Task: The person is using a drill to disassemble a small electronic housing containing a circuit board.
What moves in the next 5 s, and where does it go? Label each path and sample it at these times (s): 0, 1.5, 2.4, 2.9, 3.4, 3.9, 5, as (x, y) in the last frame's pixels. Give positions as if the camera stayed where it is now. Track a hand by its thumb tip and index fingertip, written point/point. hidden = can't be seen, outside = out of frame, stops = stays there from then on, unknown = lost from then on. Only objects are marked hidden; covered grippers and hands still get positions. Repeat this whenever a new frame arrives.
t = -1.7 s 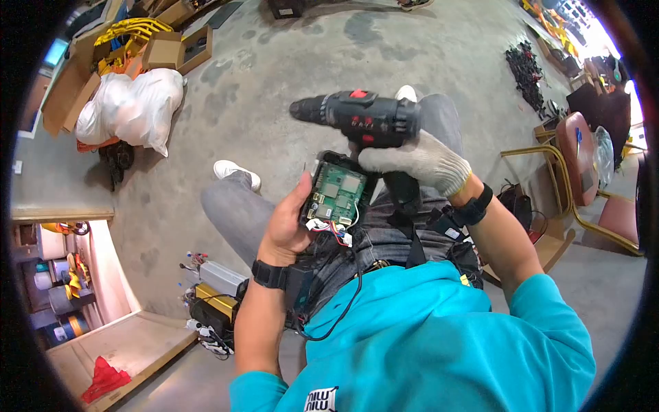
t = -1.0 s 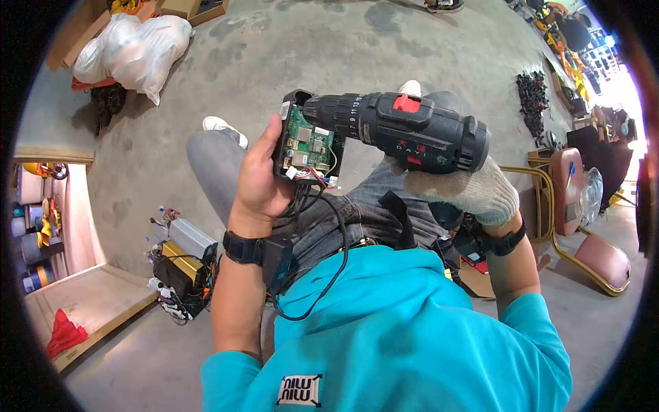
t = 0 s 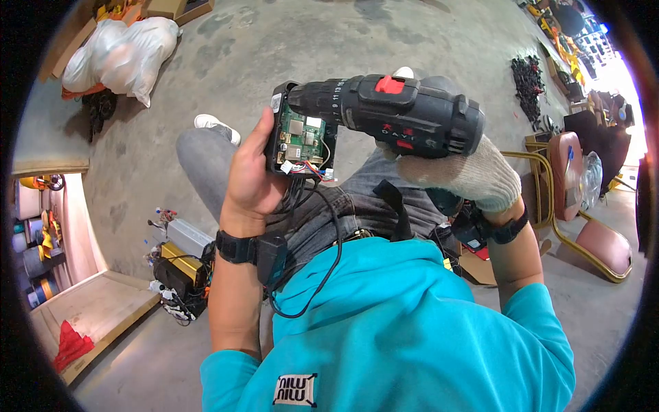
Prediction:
black cordless drill: (399, 121) (401, 111) (406, 108) (413, 70) (396, 74) (392, 75) (381, 86)
black housing with circuit board: (302, 132) (310, 139) (304, 135) (273, 106) (264, 88) (268, 82) (249, 96)
left hand: (261, 111)/(307, 104) (275, 107)/(322, 105) (269, 110)/(311, 103) (254, 87)/(279, 91) (268, 104)/(252, 76) (267, 102)/(254, 67) (238, 99)/(256, 84)
right hand: (399, 171)/(387, 135) (407, 147)/(390, 123) (417, 161)/(395, 128) (401, 100)/(391, 91) (383, 84)/(382, 87) (379, 85)/(379, 90) (369, 92)/(369, 100)

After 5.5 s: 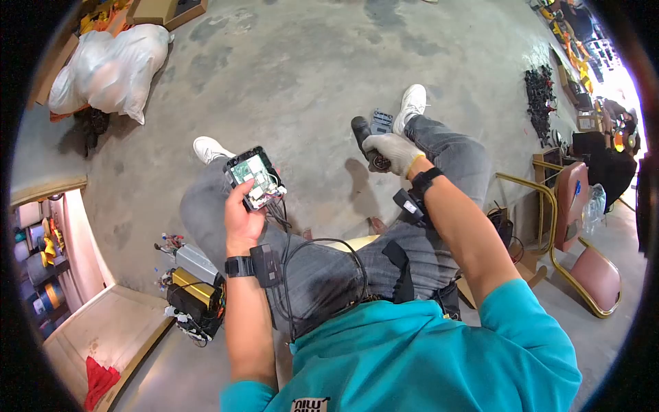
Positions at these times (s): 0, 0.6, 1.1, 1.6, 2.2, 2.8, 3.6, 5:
black cordless drill: (366, 138) (376, 144) (373, 147) (358, 110) (372, 71) (352, 140) (325, 159) (344, 177)
black housing with circuit board: (254, 177) (259, 170) (261, 162) (263, 172) (253, 185) (260, 180) (306, 220) (276, 191)
left hand: (247, 182)/(256, 161) (244, 165)/(261, 157) (227, 157)/(266, 147) (239, 178)/(261, 157) (241, 221)/(234, 162) (284, 227)/(210, 136) (303, 214)/(314, 190) (273, 190)/(276, 173)
right hand: (362, 149)/(366, 155) (362, 164)/(376, 155) (358, 161)/(363, 166) (353, 118)/(354, 122) (358, 125)/(344, 94) (326, 177)/(310, 151) (324, 203)/(314, 173) (342, 213)/(333, 198)

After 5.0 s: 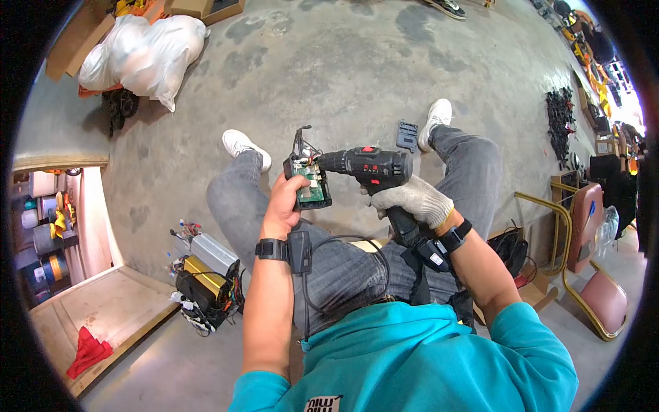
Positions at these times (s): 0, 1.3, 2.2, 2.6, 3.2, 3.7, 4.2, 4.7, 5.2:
left hand: (305, 181)/(309, 165) (277, 154)/(315, 156) (309, 168)/(319, 165) (305, 171)/(307, 155) (306, 178)/(307, 165) (310, 180)/(311, 169) stops
right hand: (373, 206)/(364, 193) (381, 210)/(363, 189) (379, 215)/(370, 195) (386, 214)/(369, 188) (380, 205)/(370, 187) stops

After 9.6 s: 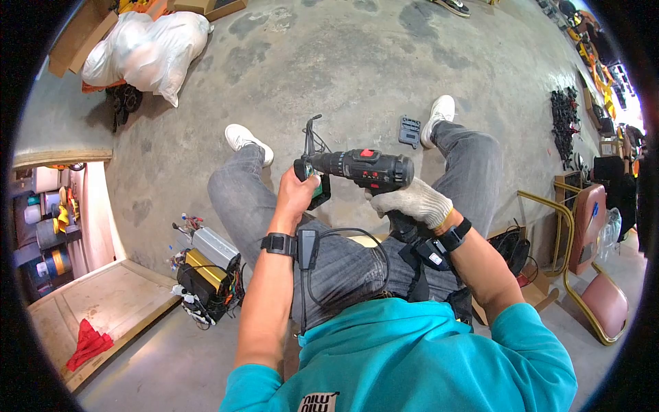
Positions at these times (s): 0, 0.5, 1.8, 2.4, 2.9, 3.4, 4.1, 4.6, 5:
black cordless drill: (373, 174) (376, 170) (400, 150) (397, 150) (403, 150) (397, 152) stops
black housing with circuit board: (314, 184) (312, 181) (285, 127) (271, 134) (293, 165) (298, 174) (305, 178) (308, 181) (312, 184)
left hand: (316, 179)/(318, 170) (314, 177)/(315, 168) (284, 144)/(273, 115) (272, 131)/(265, 118) (280, 155)/(289, 139) (282, 157)/(292, 148) (288, 156)/(292, 153) (292, 156)/(299, 158) (296, 155)/(298, 159)
right hand: (373, 208)/(367, 195) (373, 205)/(365, 191) (390, 184)/(388, 175) (386, 174)/(386, 167) (388, 163)/(386, 165) (384, 166)/(384, 169) stops

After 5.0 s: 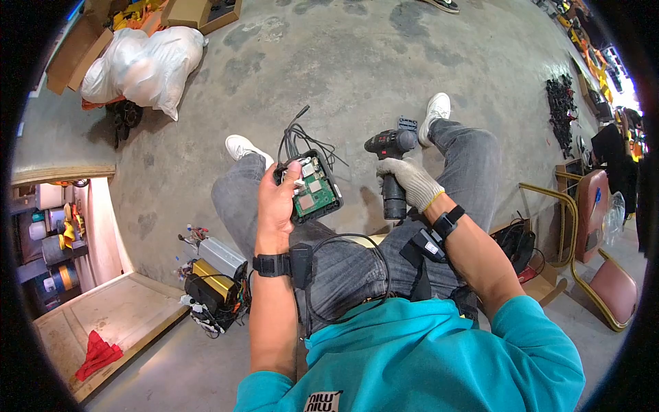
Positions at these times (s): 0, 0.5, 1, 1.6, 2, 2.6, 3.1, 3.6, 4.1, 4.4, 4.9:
black cordless drill: (391, 151) (391, 151) (391, 152) (392, 151) (391, 151) (393, 158) (399, 165) (387, 112) (387, 99) (387, 105) (386, 110)
black housing with circuit board: (310, 186) (312, 188) (312, 192) (317, 188) (320, 185) (257, 177) (269, 170) (277, 172) (288, 176) (289, 171) (289, 169)
left hand: (293, 159)/(295, 163) (301, 166)/(298, 162) (278, 153)/(300, 161) (286, 153)/(319, 166) (295, 158)/(307, 161) (228, 167)/(241, 152) (242, 165)/(251, 153) (256, 167)/(255, 155) (267, 168)/(264, 166) (269, 164)/(266, 161) (270, 161)/(266, 157)
right hand: (379, 167)/(379, 173) (378, 168)/(380, 171) (378, 168)/(380, 171) (378, 168)/(381, 175) (378, 168)/(379, 172) (382, 160)/(380, 170) (396, 177)/(386, 167) (381, 125)/(391, 134) (386, 116)/(399, 112) (383, 129)/(396, 125) (384, 136)/(390, 139)

